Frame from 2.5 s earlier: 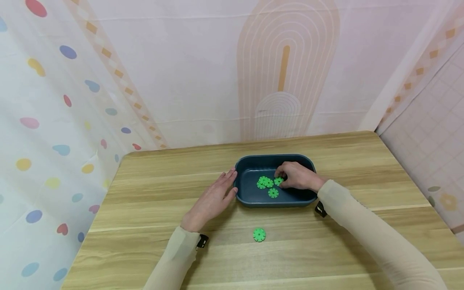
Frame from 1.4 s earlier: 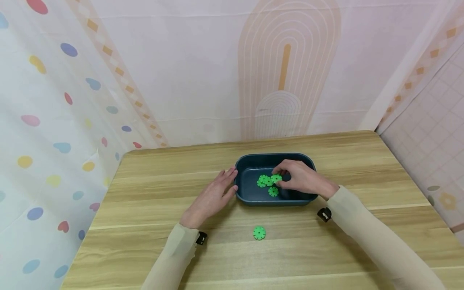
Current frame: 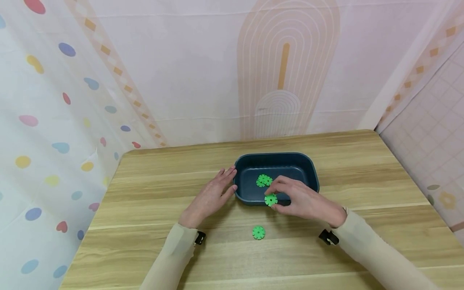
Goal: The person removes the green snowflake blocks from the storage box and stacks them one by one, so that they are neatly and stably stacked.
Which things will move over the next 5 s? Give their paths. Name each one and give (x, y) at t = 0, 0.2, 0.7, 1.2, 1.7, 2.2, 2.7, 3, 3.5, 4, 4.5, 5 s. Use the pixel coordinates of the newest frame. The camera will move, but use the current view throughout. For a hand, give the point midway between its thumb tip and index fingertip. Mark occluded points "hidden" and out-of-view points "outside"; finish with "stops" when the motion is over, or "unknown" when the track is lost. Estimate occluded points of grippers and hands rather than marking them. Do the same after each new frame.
green snowflake block: (270, 200) (269, 205) (266, 215) (262, 222) (259, 230) stops
right hand: (258, 201) (256, 205) (253, 216) (250, 223) (247, 231) (245, 233) (244, 233) (244, 233) (244, 234) (245, 234) (245, 233) (247, 216)

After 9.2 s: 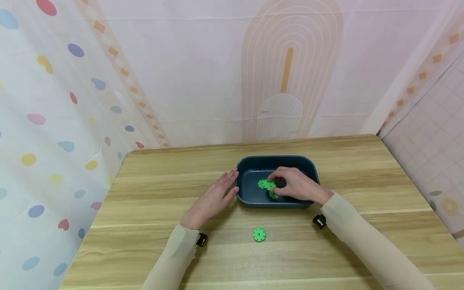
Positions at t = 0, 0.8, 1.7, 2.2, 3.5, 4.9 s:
green snowflake block: (270, 186) (267, 194) (262, 213) (261, 227) (257, 233) (259, 234)
right hand: (258, 186) (254, 194) (250, 214) (250, 227) (244, 235) (246, 235)

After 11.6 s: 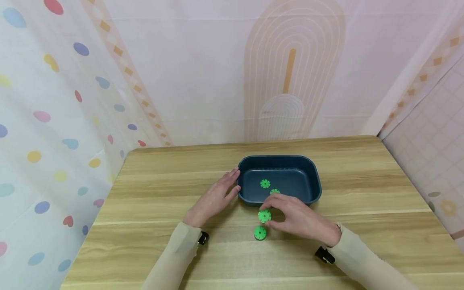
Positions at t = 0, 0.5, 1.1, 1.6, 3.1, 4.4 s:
green snowflake block: (265, 216) (263, 226) (260, 231) stops
right hand: (252, 217) (250, 227) (247, 232) (247, 233) (251, 227) (266, 191)

